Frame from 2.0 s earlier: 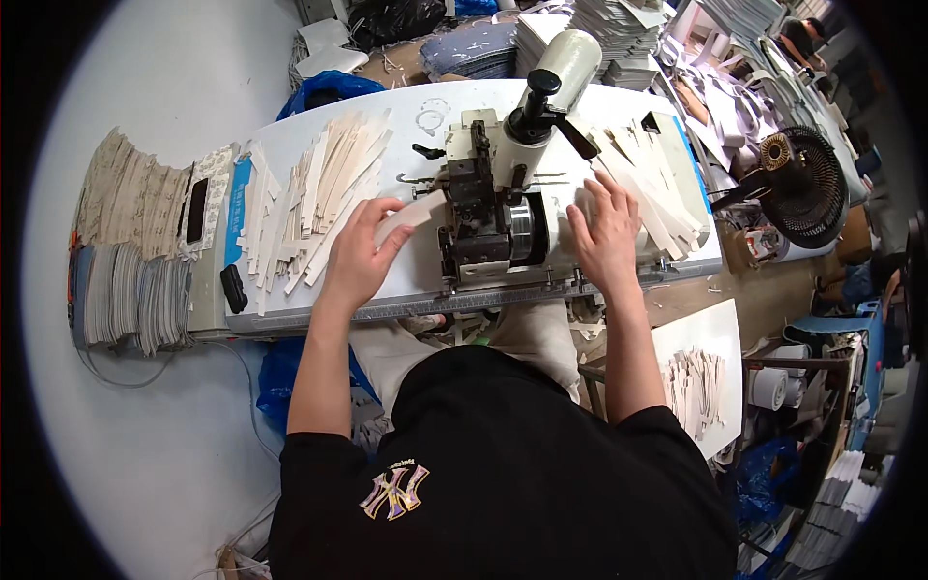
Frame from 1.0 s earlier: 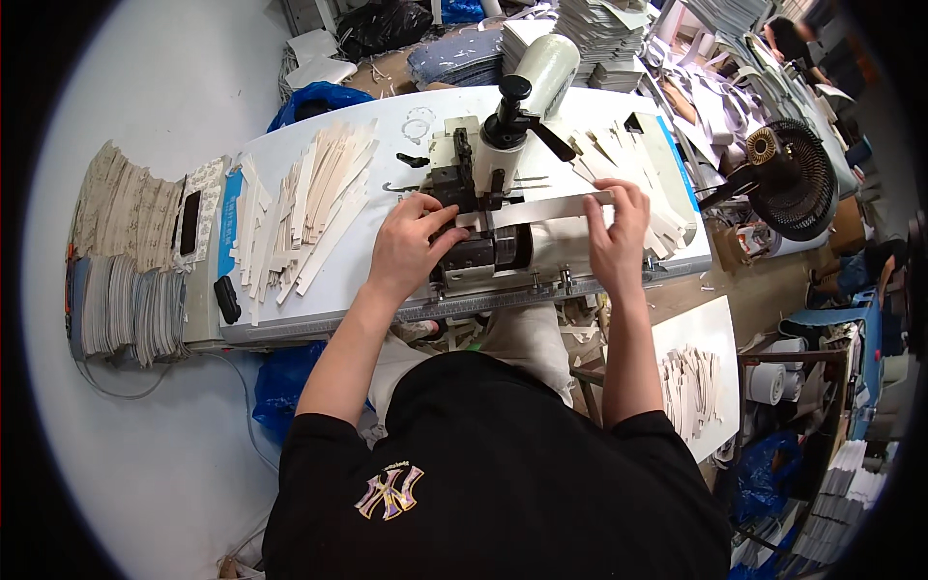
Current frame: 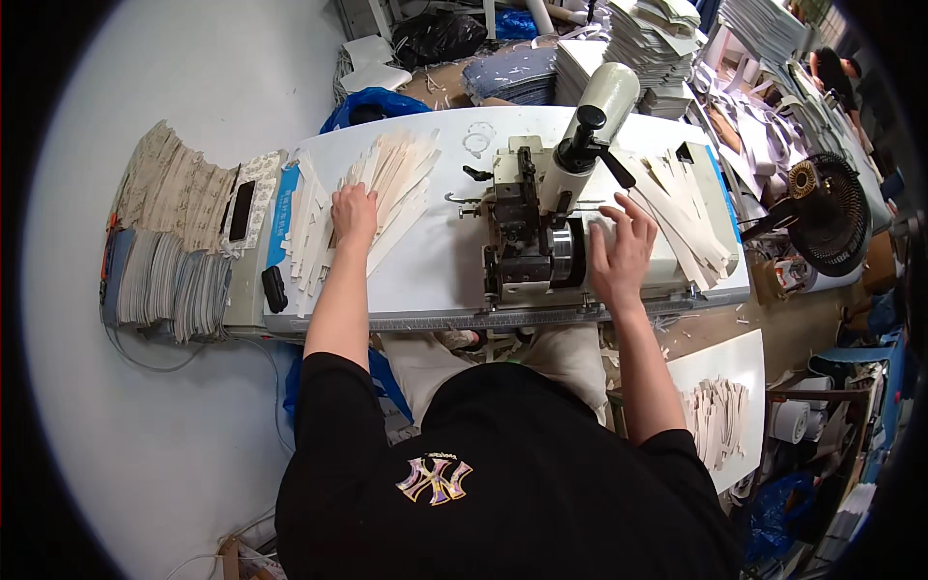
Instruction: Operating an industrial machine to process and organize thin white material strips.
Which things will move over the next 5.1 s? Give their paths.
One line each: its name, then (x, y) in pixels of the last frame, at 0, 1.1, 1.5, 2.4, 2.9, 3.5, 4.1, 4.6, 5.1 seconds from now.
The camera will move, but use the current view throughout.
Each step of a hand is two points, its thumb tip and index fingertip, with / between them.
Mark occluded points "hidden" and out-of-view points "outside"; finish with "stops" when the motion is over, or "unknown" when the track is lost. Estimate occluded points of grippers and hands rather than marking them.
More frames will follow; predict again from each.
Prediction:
thin white strip: hidden (529, 241) (630, 238) (531, 317) (507, 310) (529, 301) (723, 214) (705, 213) (701, 210)
left hand: (371, 192)/(360, 185) (523, 255)/(519, 232) (527, 253)/(517, 230) (510, 294)/(558, 316) (506, 294)/(515, 316) (522, 290)/(509, 341) (523, 304)/(537, 340) (468, 293)/(476, 308) (388, 247)/(384, 250)
right hand: (597, 226)/(605, 208) (578, 239)/(585, 228) (672, 242)/(676, 239) (557, 357)/(569, 328) (560, 340)/(565, 314) (590, 343)/(602, 305) (714, 262)/(724, 213) (732, 246)/(728, 235) (727, 266)/(741, 271)

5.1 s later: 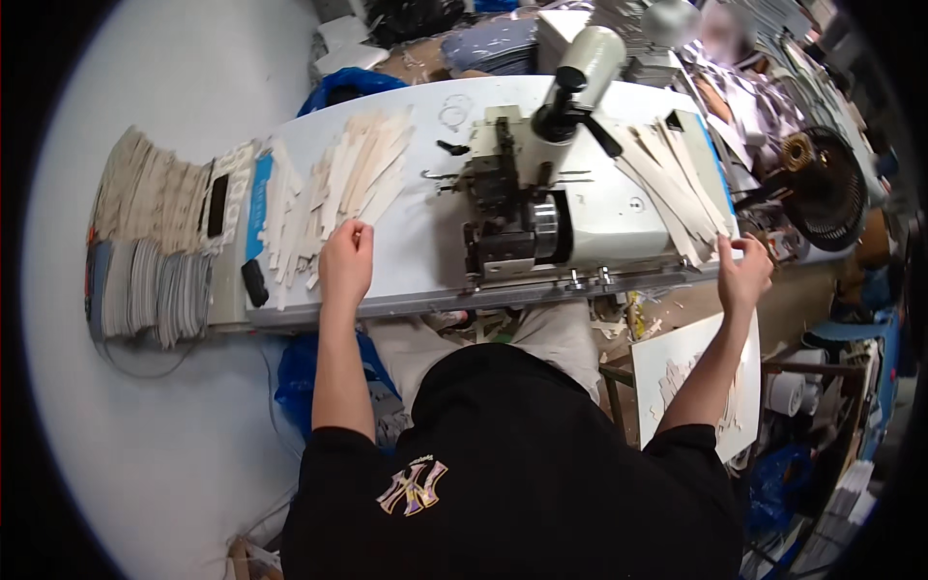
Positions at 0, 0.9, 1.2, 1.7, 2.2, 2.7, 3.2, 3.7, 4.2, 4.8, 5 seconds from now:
thin white strip: hidden (375, 226) (373, 209) (449, 216) (538, 210) (673, 176) (672, 188) hidden hidden hidden hidden
pile of thin white strips: (345, 186) (345, 186) (345, 186) (345, 186) (345, 186) (345, 186) (345, 186) (346, 184) (368, 210) stops
left hand: (366, 230)/(362, 233) (387, 229)/(379, 219) (385, 212)/(378, 205) (486, 225)/(481, 202) (506, 228)/(501, 204) (464, 208)/(458, 196) (369, 206)/(359, 188) (373, 174)/(341, 160) (348, 182)/(324, 173) (305, 207)/(292, 194) (322, 190)/(311, 183)
right hand: (721, 238)/(735, 244) (578, 191)/(583, 180) (571, 194)/(576, 182) (558, 208)/(563, 193) (577, 199)/(584, 190) (702, 210)/(704, 210) (693, 201)/(716, 192) (607, 203)/(617, 184) (597, 190)/(607, 176) (611, 201)/(625, 183) (611, 206)/(627, 185)

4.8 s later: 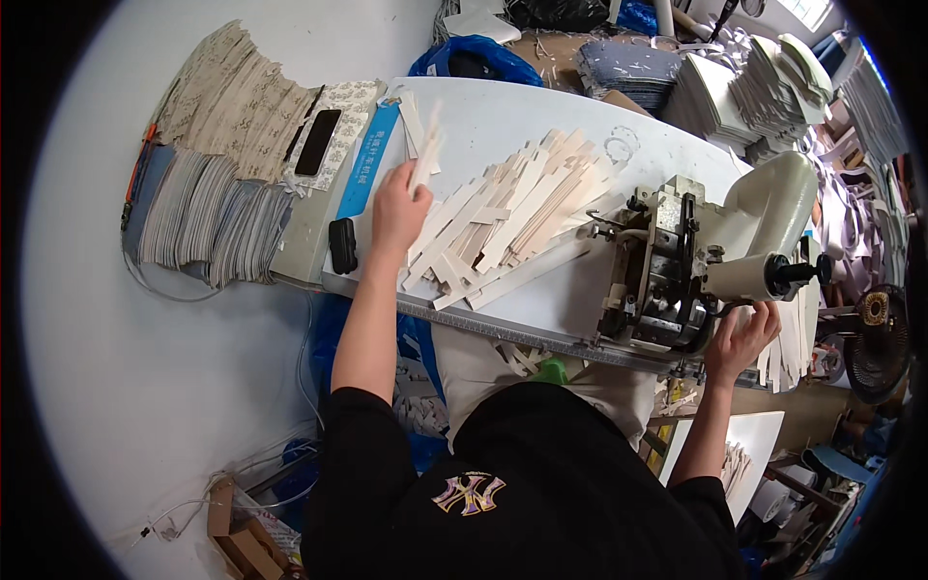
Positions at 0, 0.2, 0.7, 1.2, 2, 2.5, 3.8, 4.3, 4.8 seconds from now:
pile of thin white strips: (508, 215) (508, 215) (508, 215) (513, 205) (525, 224) stops
small bunch of white strips: (415, 130) (415, 130) (435, 131) (509, 205) hidden hidden hidden hidden hidden
thin white strip: hidden hidden hidden hidden (601, 289) (609, 274) (774, 300) hidden hidden
thin white strip: hidden hidden hidden hidden hidden hidden hidden (497, 228) (511, 208)
left hand: (429, 183)/(416, 161) (452, 169)/(438, 155) (418, 148)/(413, 133) (486, 225)/(483, 201) (626, 297)/(633, 266) (646, 301)/(655, 276) (553, 248)/(549, 222) (512, 247)/(505, 222) (540, 214)/(533, 185)
right hand: (737, 307)/(753, 295) (734, 310)/(753, 296) (728, 307)/(744, 293) (712, 300)/(723, 289) (717, 294)/(724, 286) (711, 298)/(716, 289) (749, 302)/(772, 274) (744, 292)/(767, 267) (721, 289)/(730, 277)

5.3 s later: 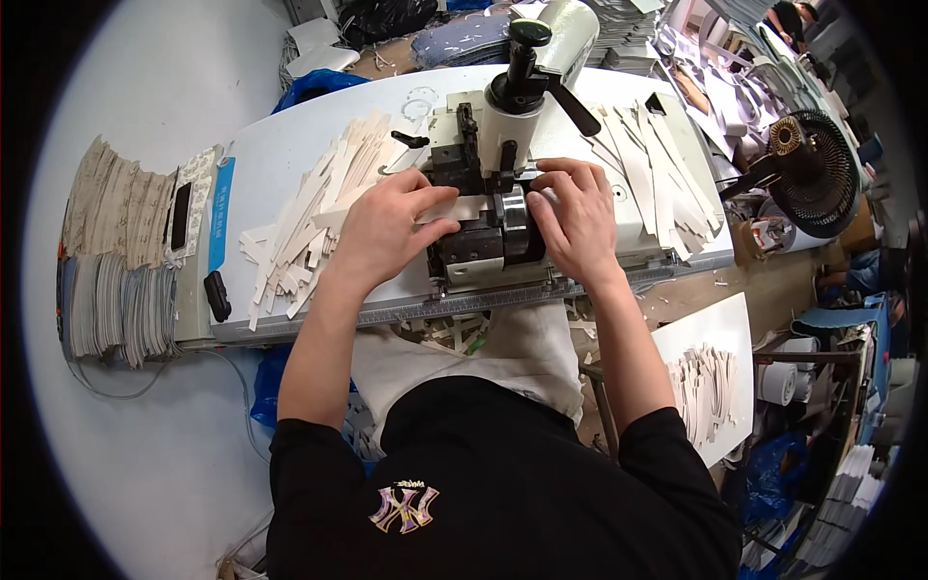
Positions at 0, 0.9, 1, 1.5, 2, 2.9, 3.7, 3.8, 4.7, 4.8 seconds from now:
thin white strip: (402, 213) (652, 163) (651, 164) (564, 231) (501, 316) (511, 303) (518, 318) (627, 193) (662, 155) (674, 168)
left hand: (453, 229)/(454, 196) (419, 219)/(418, 200) (403, 219)/(403, 202) (382, 235)/(382, 222) (473, 288)/(515, 311) (508, 282)/(527, 315) (483, 323)/(508, 374) (474, 306)/(508, 340) (392, 269)/(419, 282) (379, 259)/(395, 269)
right hand: (536, 194)/(540, 184) (697, 180)/(694, 177) (699, 183)/(696, 181) (584, 283)/(578, 279) (523, 372)/(517, 379) (544, 340)/(550, 314) (555, 368)/(534, 296) (650, 263)/(653, 190) (686, 220)/(687, 196) (698, 224)/(700, 207)

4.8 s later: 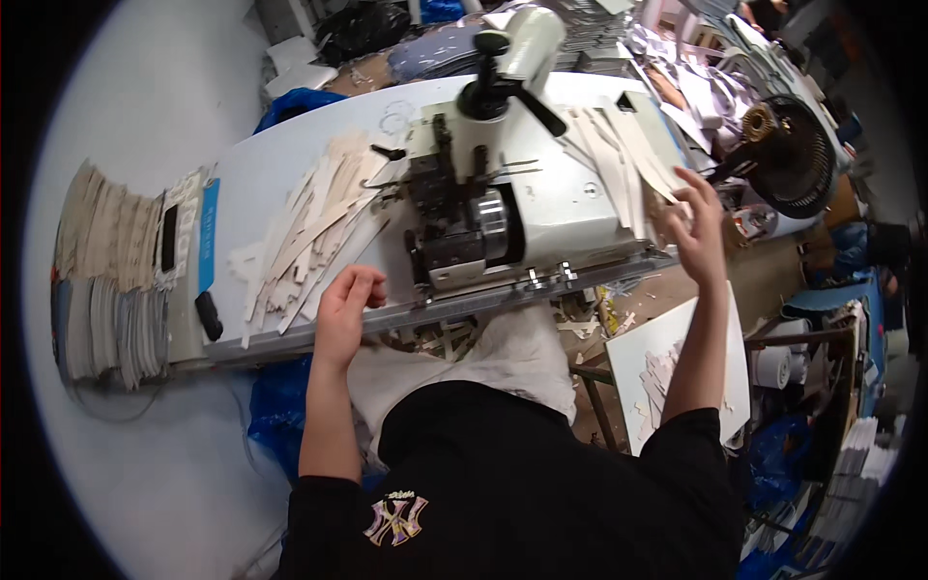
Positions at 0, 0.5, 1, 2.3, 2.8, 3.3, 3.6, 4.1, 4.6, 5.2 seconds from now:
thin white strip: hidden hidden (330, 249) (561, 186) (642, 171) (644, 165) hidden hidden hidden hidden
thin white strip: (322, 225) (322, 225) (322, 225) (322, 225) (322, 225) (308, 235) (306, 221) (388, 222) (531, 189) (618, 172)
left hand: (364, 270)/(381, 280) (366, 256)/(355, 236) (353, 241)/(348, 238) (445, 228)/(435, 203) (402, 234)/(397, 209) (311, 234)/(302, 221) (336, 215)/(325, 197) (438, 233)/(433, 202) (450, 228)/(443, 202) (324, 214)/(312, 205)
right hand: (674, 215)/(676, 199) (560, 192)/(561, 174) (524, 192)/(530, 177) (589, 185)/(595, 173) (664, 191)/(693, 184) (675, 187)/(699, 187) (572, 194)/(584, 166) (508, 204)/(514, 190) (601, 179)/(608, 186) (684, 200)/(701, 197)

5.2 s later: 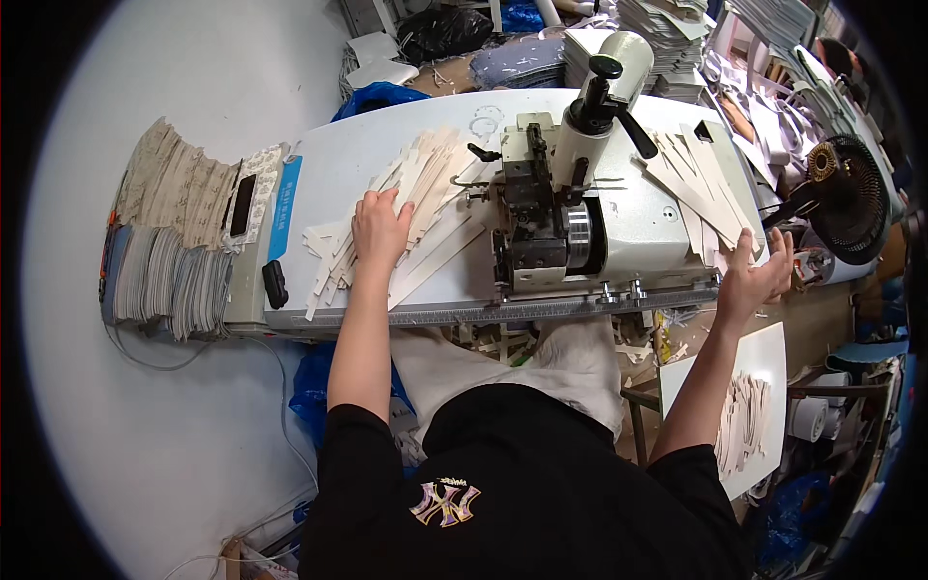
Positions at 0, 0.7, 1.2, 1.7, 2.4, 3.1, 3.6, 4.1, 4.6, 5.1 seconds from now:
thin white strip: hidden (397, 207) (471, 227) (538, 221) (714, 194) (706, 194) (706, 194) hidden hidden hidden
thin white strip: hidden hidden hidden hidden hidden hidden (416, 197) (475, 214) (503, 223) (636, 211)
left hand: (407, 204)/(396, 194) (421, 191)/(406, 186) (490, 225)/(483, 207) (530, 237)/(524, 208) (493, 238)/(488, 223) (435, 227)/(423, 212) (443, 189)/(435, 183) (491, 231)/(478, 187) (519, 239)/(508, 208) (529, 235)/(520, 207)
right hand: (750, 233)/(766, 232) (603, 209)/(608, 192) (603, 213)/(603, 196) (590, 215)/(598, 201) (746, 217)/(758, 218) (601, 195)/(611, 175) (599, 202)/(607, 185) (597, 203)/(602, 188) (591, 206)/(595, 196) (685, 205)/(686, 212)

